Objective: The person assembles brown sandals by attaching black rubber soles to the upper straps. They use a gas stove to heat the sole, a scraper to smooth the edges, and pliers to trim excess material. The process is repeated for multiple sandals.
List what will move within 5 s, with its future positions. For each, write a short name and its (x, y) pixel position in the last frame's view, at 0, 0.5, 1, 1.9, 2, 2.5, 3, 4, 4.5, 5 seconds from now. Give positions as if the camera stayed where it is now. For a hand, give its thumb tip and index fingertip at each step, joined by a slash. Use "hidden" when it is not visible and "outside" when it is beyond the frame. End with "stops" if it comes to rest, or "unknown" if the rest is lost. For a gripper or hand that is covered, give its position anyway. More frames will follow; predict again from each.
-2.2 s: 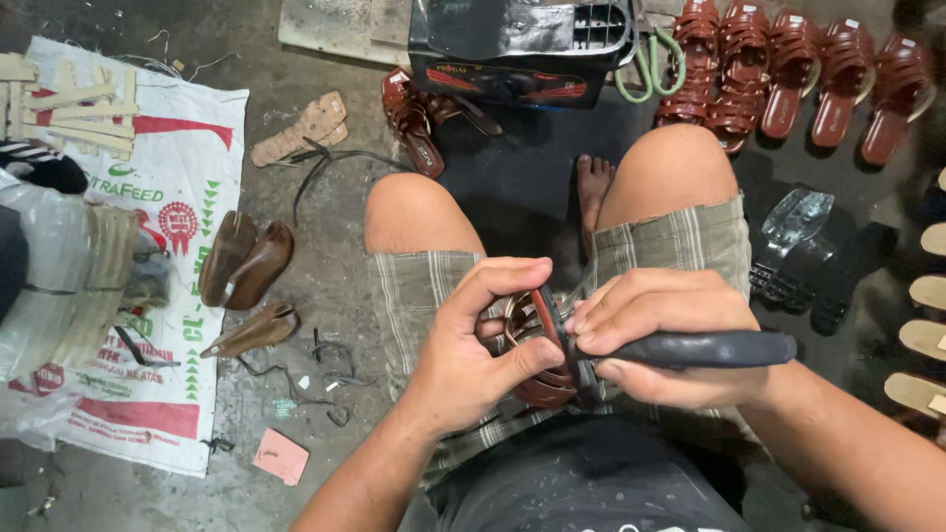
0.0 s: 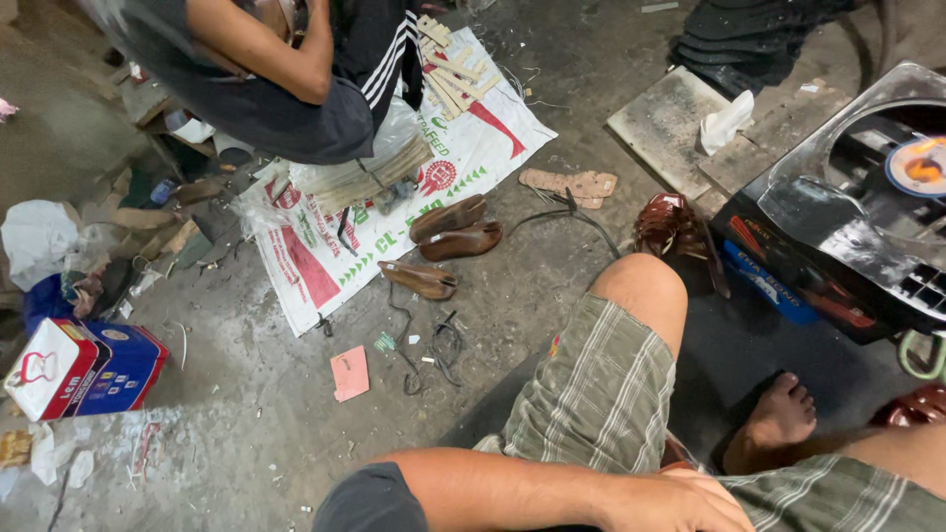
brown strappy sandal: (677, 452) (666, 456) (761, 485) (792, 521) (791, 521) (812, 524) outside outside outside outside
left hand: outside outside/(798, 504) outside/(759, 445) outside/(800, 526) outside/(796, 525) outside outside outside/(813, 525) outside/(842, 430) outside/(845, 466)

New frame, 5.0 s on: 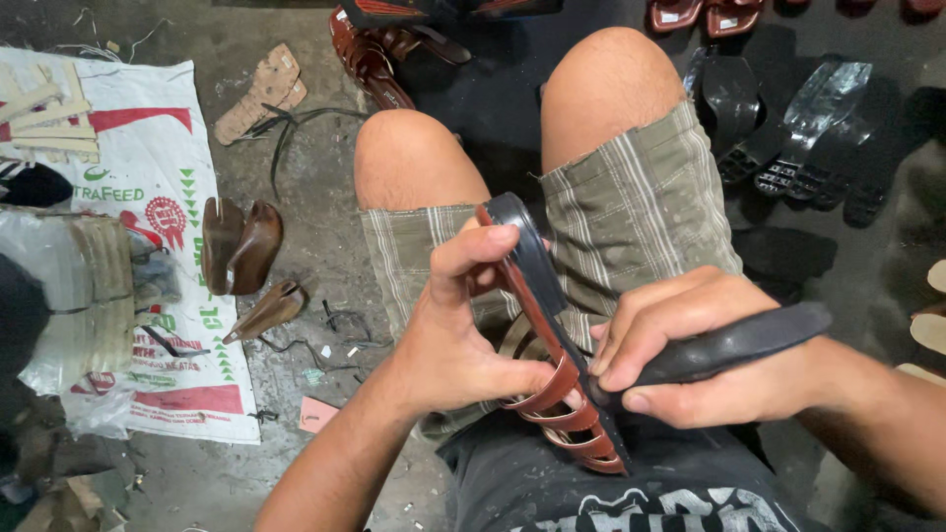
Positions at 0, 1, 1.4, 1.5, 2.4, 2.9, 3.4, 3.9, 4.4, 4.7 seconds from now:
brown strappy sandal: (553, 340) (563, 355) (572, 354) (571, 354) (473, 222) (784, 21) outside outside stops
black-handled hammer: (709, 350) (703, 329) (724, 324) (725, 327) (678, 316) (660, 312) stops
left hand: (560, 379)/(503, 237) (542, 359)/(517, 248) (565, 366)/(535, 265) (557, 358)/(529, 255) (354, 261)/(444, 161) (365, 170)/(333, 136) (337, 216)/(314, 197) outside outside outside
right hand: (635, 402)/(618, 385) (630, 372)/(618, 355) (636, 386)/(615, 370) (646, 374)/(621, 356) (563, 342)/(576, 255) (756, 63)/(816, 26) (745, 14)/outside (676, 4)/outside (570, 14)/outside outside

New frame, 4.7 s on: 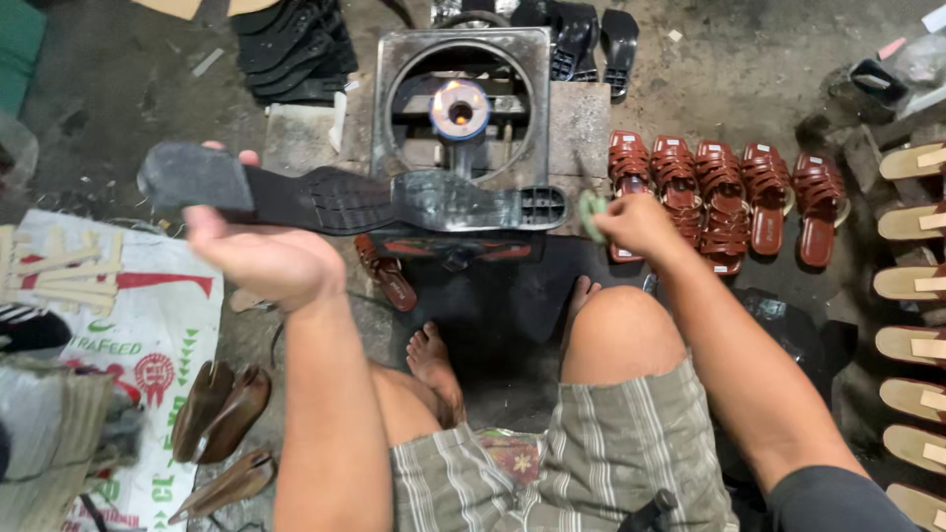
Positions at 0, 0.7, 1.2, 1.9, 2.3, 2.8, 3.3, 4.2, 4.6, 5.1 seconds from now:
green-handled scissors: (594, 213) outside outside outside outside outside outside (798, 519) outside (653, 531)
black rubber sole: (273, 194) outside outside outside outside outside outside outside (383, 479) (469, 466)
left hand: (191, 198)/(184, 146) outside outside outside outside outside outside outside outside/(489, 506) outside/(395, 464)
right hand: (595, 223)/(605, 219) outside/(685, 509) outside outside outside outside outside outside/(754, 490) outside outside/(612, 516)

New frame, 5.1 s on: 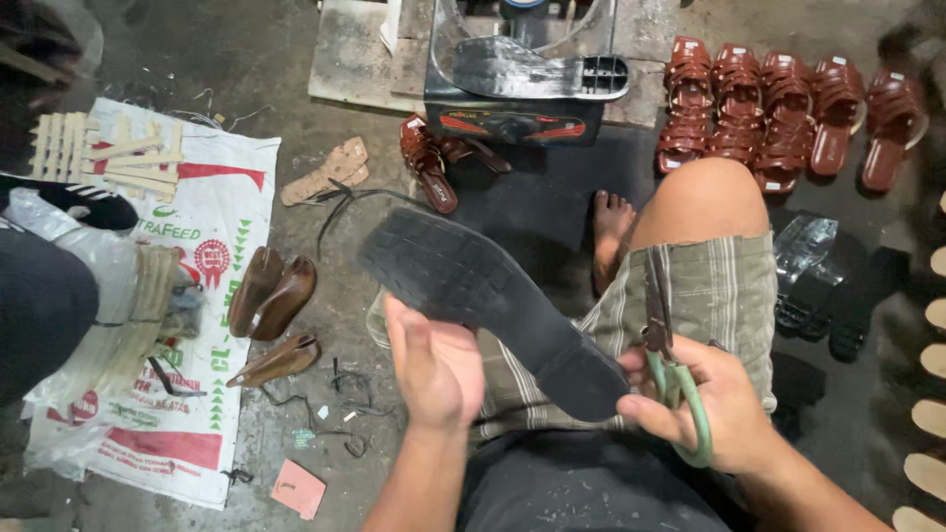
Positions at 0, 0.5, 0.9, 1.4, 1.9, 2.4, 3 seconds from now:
green-handled scissors: (665, 369) (658, 408) (649, 414) (690, 412) (672, 429) (677, 426) (702, 450)
black rubber sole: (491, 307) (526, 371) (535, 383) (538, 400) (539, 410) (506, 423) (390, 380)
left hand: (429, 317)/(427, 259) (529, 364)/(526, 343) (555, 393)/(551, 369) (546, 405)/(539, 386) (576, 436)/(562, 407) (581, 445)/(575, 415) (583, 459)/(627, 377)
right hand: (622, 408)/(624, 368) (639, 446)/(661, 382) (636, 455)/(641, 380) (702, 452)/(698, 384) (679, 479)/(686, 395) (694, 469)/(698, 392) (726, 507)/(715, 423)

